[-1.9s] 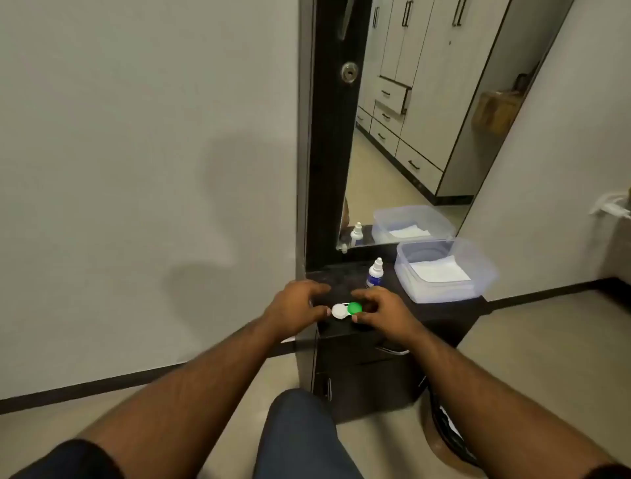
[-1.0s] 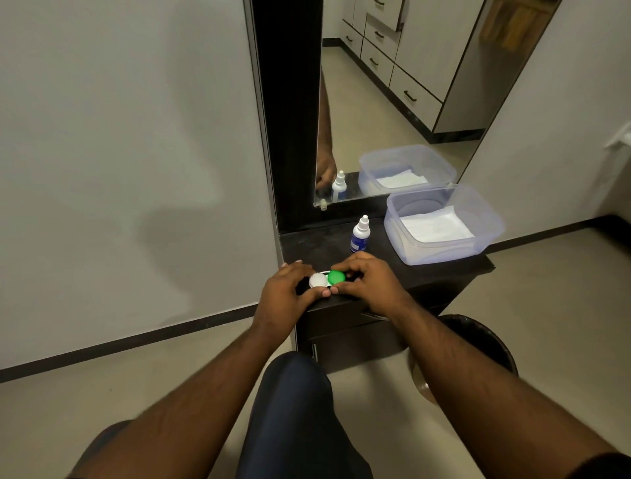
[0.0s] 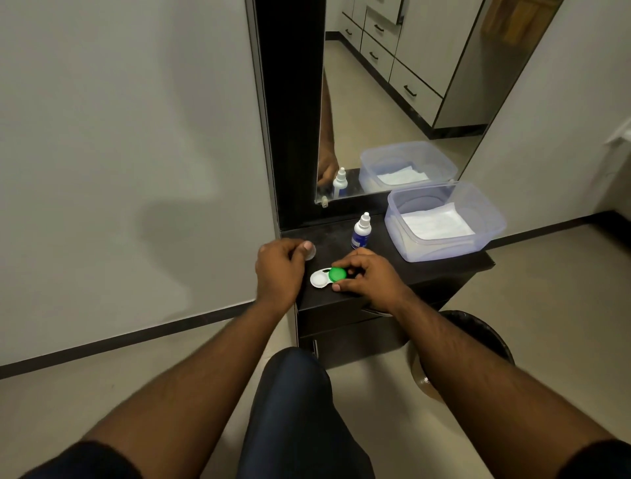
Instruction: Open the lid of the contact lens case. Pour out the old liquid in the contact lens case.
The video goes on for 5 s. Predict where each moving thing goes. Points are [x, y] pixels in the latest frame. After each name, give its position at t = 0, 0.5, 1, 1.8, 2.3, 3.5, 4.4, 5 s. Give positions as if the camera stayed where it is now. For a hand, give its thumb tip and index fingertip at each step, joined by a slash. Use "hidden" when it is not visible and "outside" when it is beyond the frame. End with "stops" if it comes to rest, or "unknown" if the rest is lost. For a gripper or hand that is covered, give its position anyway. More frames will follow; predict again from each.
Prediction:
white contact lens case: [326, 278] [327, 277] [328, 279] [328, 279] [328, 280] [327, 282] [493, 298] [541, 312]
green lens case cap: [337, 274] [338, 274] [338, 275] [338, 276] [338, 276] [331, 253] stops
left hand: [307, 242]/[311, 245] [324, 281]/[311, 263] [326, 284]/[317, 263] [326, 283]/[316, 263] [328, 283]/[319, 264] [325, 286]/[317, 267] [456, 298]/[449, 268] [442, 278]/[467, 260]
right hand: [333, 289]/[330, 265] [334, 288]/[331, 264] [334, 290]/[337, 267] [336, 290]/[328, 259] [343, 288]/[322, 266] [334, 262]/[332, 241] [495, 309]/[501, 292] [538, 322]/[536, 305]

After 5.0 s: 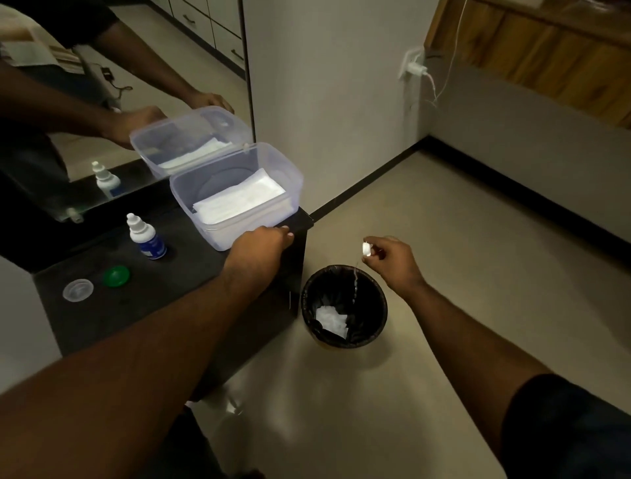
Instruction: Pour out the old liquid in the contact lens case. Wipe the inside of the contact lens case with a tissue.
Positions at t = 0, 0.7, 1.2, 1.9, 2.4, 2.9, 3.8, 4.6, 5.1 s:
white contact lens case: [367, 250] [340, 241] [240, 262] [129, 305] [133, 302] [155, 294] stops
left hand: [269, 252]/[288, 225] [277, 253]/[294, 228] [142, 317]/[150, 297] [125, 329]/[110, 301] [135, 318]/[125, 300] [153, 307]/[140, 294] stops
right hand: [366, 260]/[362, 245] [351, 245]/[339, 235] [242, 276]/[245, 248] [135, 317]/[138, 280] [171, 202]/[167, 192] [228, 219]/[225, 220] [239, 202]/[231, 205] [253, 186]/[256, 172] [252, 184]/[246, 172]

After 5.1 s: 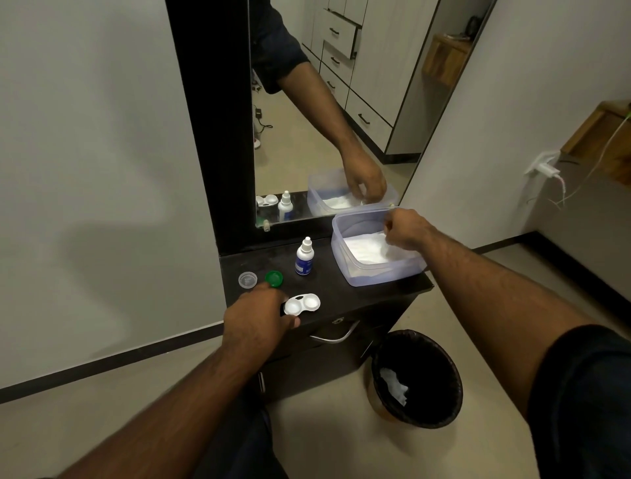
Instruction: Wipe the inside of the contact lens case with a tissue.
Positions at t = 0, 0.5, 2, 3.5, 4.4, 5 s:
white contact lens case: [302, 304] [302, 304] [261, 314] [263, 295] stops
white tissue: [373, 248] [375, 250] [295, 349] [270, 317] [248, 315] [284, 377]
left hand: [301, 316]/[290, 299] [299, 316]/[288, 300] [261, 334]/[251, 309] [259, 297]/[261, 295] [260, 295]/[259, 296] [260, 303]/[260, 300]
right hand: [389, 238]/[386, 227] [376, 247]/[370, 240] [291, 299]/[290, 295] [270, 286]/[271, 268] [271, 317]/[259, 301] [267, 315]/[259, 299]

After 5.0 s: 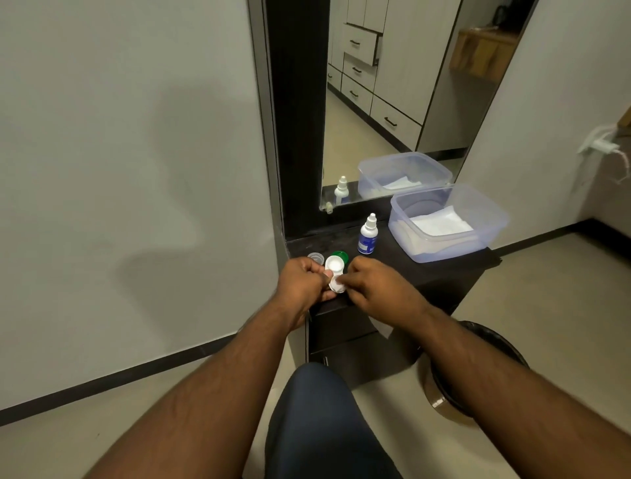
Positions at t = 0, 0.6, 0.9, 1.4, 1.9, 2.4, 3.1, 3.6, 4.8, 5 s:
white tissue: [381, 327] [374, 331] [358, 296] [335, 282] [335, 281] [336, 294] [338, 279] [344, 326] [364, 314] [362, 331]
right hand: [342, 286]/[331, 273] [337, 294]/[333, 281] [355, 273]/[350, 269] [361, 300]/[340, 286] [364, 289]/[352, 281] [350, 265]/[341, 260] [344, 280]/[336, 273] [334, 282]/[332, 281] [356, 279]/[350, 275] [341, 283]/[337, 281]

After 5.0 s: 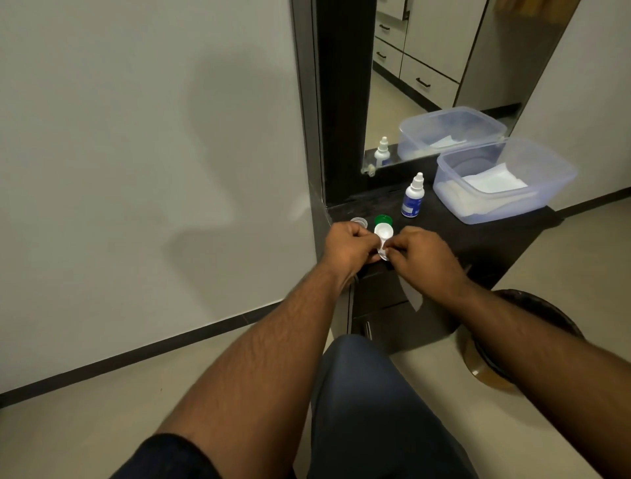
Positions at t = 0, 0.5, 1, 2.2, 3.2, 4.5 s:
white tissue: [411, 293] [423, 272] [408, 281] [400, 280] [389, 241] [389, 255]
right hand: [388, 246]/[383, 244] [400, 239]/[393, 234] [391, 245]/[392, 247] [390, 260]/[387, 257] [395, 239]/[385, 230] [408, 264]/[389, 259]

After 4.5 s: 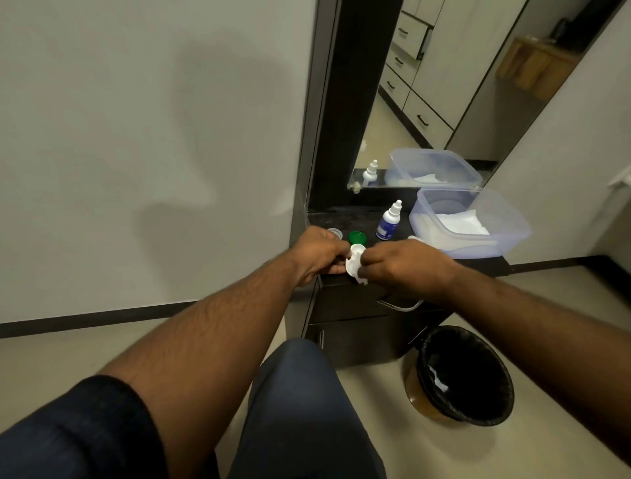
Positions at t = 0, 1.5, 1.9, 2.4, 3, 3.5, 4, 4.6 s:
white tissue: [356, 269] [408, 259] [350, 266] [354, 316] [379, 315] [383, 312] [390, 284] [385, 292]
left hand: [351, 255]/[351, 254] [350, 255]/[349, 257] [347, 256]/[348, 260] [345, 255]/[347, 260] [348, 251]/[352, 257] [355, 256]/[358, 263] [360, 264]/[363, 267] [357, 263]/[361, 266]
right hand: [371, 281]/[355, 272] [376, 302]/[373, 287] [349, 269]/[354, 275] [348, 257]/[357, 258] [356, 284]/[355, 271] [382, 297]/[371, 281] [382, 256]/[381, 251] [372, 257]/[366, 250]

